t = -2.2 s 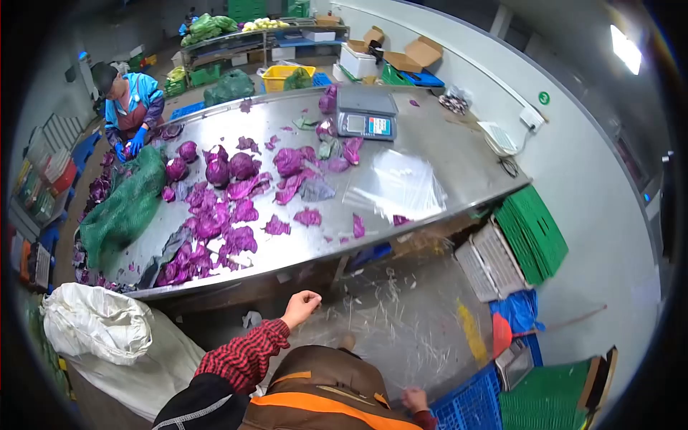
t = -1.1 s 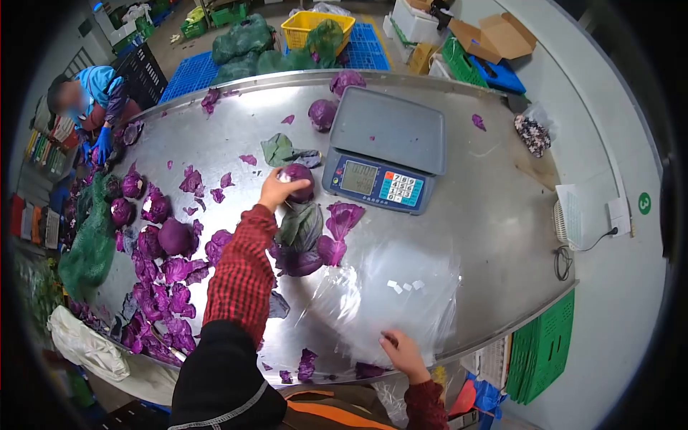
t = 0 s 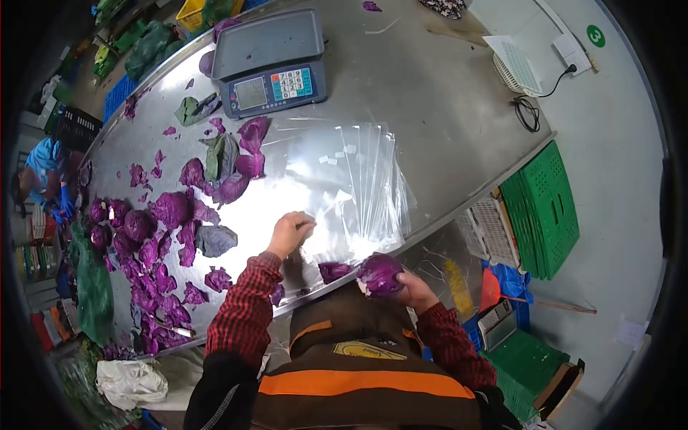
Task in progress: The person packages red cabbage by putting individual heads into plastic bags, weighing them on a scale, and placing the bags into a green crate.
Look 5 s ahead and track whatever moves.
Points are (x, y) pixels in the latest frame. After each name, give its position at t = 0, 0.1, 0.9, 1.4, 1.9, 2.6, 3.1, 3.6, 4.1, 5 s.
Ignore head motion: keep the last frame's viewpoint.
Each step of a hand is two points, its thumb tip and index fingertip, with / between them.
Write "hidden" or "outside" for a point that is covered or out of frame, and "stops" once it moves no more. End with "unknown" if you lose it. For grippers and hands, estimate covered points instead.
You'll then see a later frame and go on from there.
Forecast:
small red cabbage head: (381, 275) (372, 276) (322, 224) (267, 200) (190, 195) hidden hidden (236, 203) (252, 223) (252, 223)
red cabbage head: (208, 62) (208, 62) (208, 62) (208, 62) (206, 66) (270, 238) (252, 254) (230, 240) (258, 263) (258, 263)
clear plastic bag: (335, 204) (335, 205) (323, 219) (271, 220) (195, 197) (249, 276) (253, 250) (237, 243) (267, 262) (267, 262)
left hand: (311, 228)/(311, 223) (313, 225)/(313, 221) (337, 271)/(284, 255) (239, 248)/(233, 239) (182, 206)/(183, 197) (207, 213)/(216, 215) (233, 262)/(234, 256) (211, 273)/(212, 272) (361, 349)/(358, 343) (468, 350)/(472, 340)
right hand: (397, 275)/(375, 262) (392, 276)/(363, 256) (332, 215)/(325, 218) (272, 214)/(258, 225) (206, 72)/(186, 56) (257, 211)/(246, 219) (231, 250)/(259, 246) (243, 272)/(252, 233) (346, 30)/(344, 32) (337, 100)/(336, 102)

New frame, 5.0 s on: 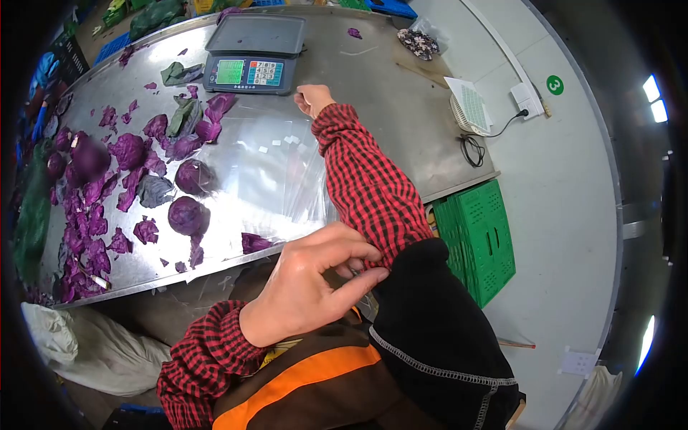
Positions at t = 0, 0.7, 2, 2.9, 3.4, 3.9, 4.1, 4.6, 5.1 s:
clear plastic bag: (197, 213) (197, 213) (197, 213) (197, 213) (197, 213) (197, 213) (197, 213) (194, 216) (185, 220)
left hand: (374, 276)/(375, 257) (370, 289)/(379, 268) (333, 281)/(330, 275) (356, 248)/(347, 235) (339, 321)/(328, 286) (271, 289)/(262, 278) (187, 289)/(175, 287) (190, 264)/(195, 275) (185, 271)/(191, 278)
right hand: (297, 86)/(296, 89) (301, 102)/(301, 104) (275, 160)/(280, 156) (268, 182)/(272, 178) (294, 146)/(301, 145) (281, 111)/(276, 116) (260, 218)/(259, 216) (212, 250)/(210, 234) (188, 279)/(185, 271)

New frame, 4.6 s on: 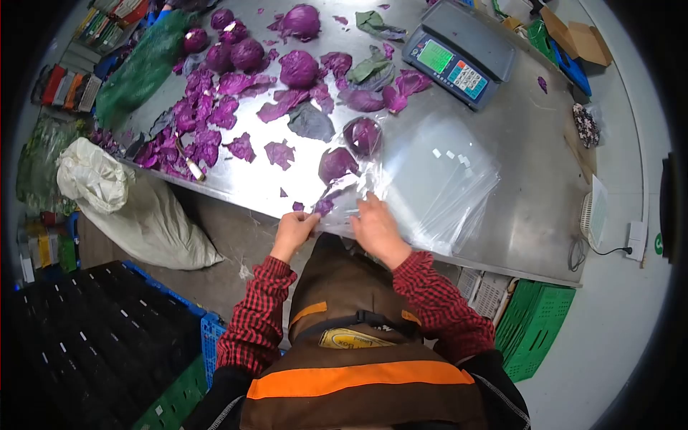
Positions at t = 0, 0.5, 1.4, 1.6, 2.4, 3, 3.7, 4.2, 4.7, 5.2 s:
small red cabbage head: (363, 135) (363, 135) (363, 135) (363, 135) (354, 141) (343, 192) (296, 165) (256, 170) (262, 166) (262, 166)
red cabbage head: (339, 167) (339, 167) (339, 167) (339, 167) (320, 145) (314, 211) (261, 167) (227, 171) (233, 159) (233, 159)
round red cabbage head: (222, 19) (222, 19) (222, 19) (222, 19) (222, 19) (222, 19) (222, 19) (222, 19) (225, 17) (303, 67)
clear plastic bag: (348, 174) (336, 173) (339, 178) (339, 178) (328, 141) (328, 199) (274, 161) (240, 169) (245, 160) (245, 160)
left hand: (318, 214)/(314, 226) (309, 218)/(310, 228) (302, 211)/(298, 198) (306, 210)/(301, 200) (269, 150)/(264, 149) (288, 203)/(286, 195) (236, 163)/(243, 152) (197, 107)/(203, 114) (235, 15)/(217, 12) (233, 32)/(237, 23)
right hand: (354, 219)/(360, 202) (310, 229)/(312, 221) (394, 217)/(394, 202) (396, 224)/(406, 224) (398, 129)/(398, 128) (365, 175)/(373, 179) (285, 170)/(295, 145) (253, 164)/(280, 164) (270, 120)/(283, 112) (319, 61)/(284, 63)

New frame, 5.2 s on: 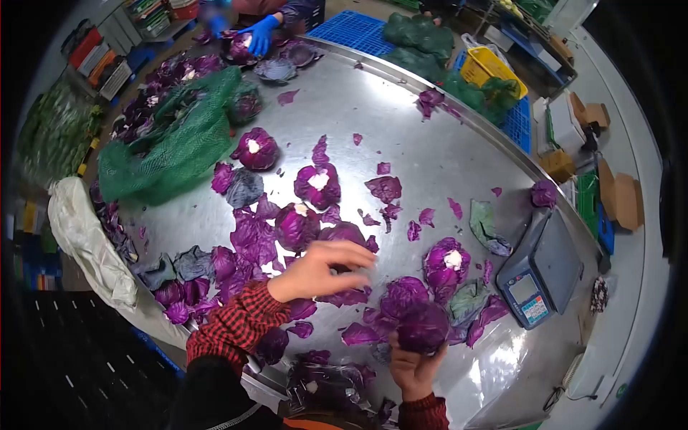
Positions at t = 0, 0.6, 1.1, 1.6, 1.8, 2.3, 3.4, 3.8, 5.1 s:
round red cabbage head: (423, 326) (402, 368) (390, 374) (407, 393) (417, 416) outside outside (451, 419) (462, 415)
red cabbage head with white stem: (317, 185) (317, 185) (329, 174) (413, 293) (431, 360) (437, 370) stops
clear plastic bag: hidden hidden hidden hidden hidden (476, 410) (471, 396) (484, 401) (474, 409)
left hand: (364, 283)/(373, 265) (309, 232)/(288, 214) (332, 164)/(325, 151) (389, 272)/(429, 277) (433, 374)/(443, 336) (456, 417)/(465, 412) (449, 403)/(449, 398) (478, 412)/(476, 409) outside/(468, 409)
right hand: (448, 341)/(409, 327) (428, 384)/(388, 362) (410, 389)/(387, 371) (433, 402)/(401, 385) outside/(418, 409) outside outside/(451, 425) (455, 428)/(461, 411) (476, 419)/(469, 409)

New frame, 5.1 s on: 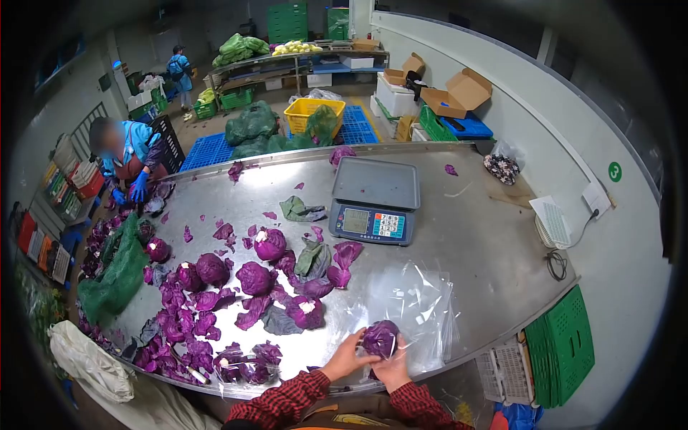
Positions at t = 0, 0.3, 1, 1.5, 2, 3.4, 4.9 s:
round red cabbage head: (381, 340) (384, 335) (368, 329) hidden hidden (316, 339) (326, 360)
red cabbage head with white stem: (306, 312) (306, 312) (306, 312) (305, 309) (343, 330) (290, 345) (314, 381)
clear plastic bag: (381, 326) (386, 329) (372, 342) (316, 350) (316, 365) (296, 352) (325, 393)
left hand: (378, 360)/(365, 327) (352, 347)/(354, 343) (360, 369)/(361, 364) (300, 364)/(297, 358) (288, 349)/(291, 352) (257, 345)/(256, 345) (287, 418)/(286, 412)
right hand: (402, 335)/(383, 331) (382, 339)/(383, 329) (384, 339)/(367, 337) (302, 315)/(311, 290) (362, 314)/(314, 312) (337, 367)/(334, 363) outside

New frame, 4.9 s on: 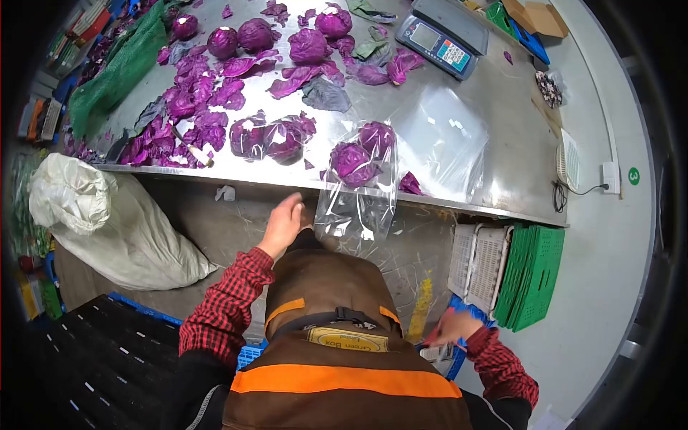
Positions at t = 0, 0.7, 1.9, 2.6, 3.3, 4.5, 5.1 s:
round red cabbage head: (376, 140) (376, 143) hidden (244, 129) (312, 100) (506, 116) (508, 121)
red cabbage head with white stem: (353, 163) (348, 159) (352, 116) (275, 138) (346, 122) (523, 127) (518, 133)
clear plastic bag: (267, 140) (267, 140) (267, 140) (255, 150) (342, 101) (522, 108) (522, 108)
clear plastic bag: (360, 183) (362, 157) (352, 127) (262, 142) (325, 123) (509, 123) (513, 127)
left hand: (306, 210)/(304, 204) (317, 148)/(314, 163) (350, 125)/(321, 106) (226, 106)/(234, 121) (310, 76)/(304, 81) (513, 100)/(504, 88) outside
right hand: (438, 327)/(444, 323) (404, 145)/(405, 161) (372, 133)/(353, 105) (282, 106)/(275, 128) (361, 92)/(348, 102) (532, 121)/(542, 120) (508, 148)/(515, 149)

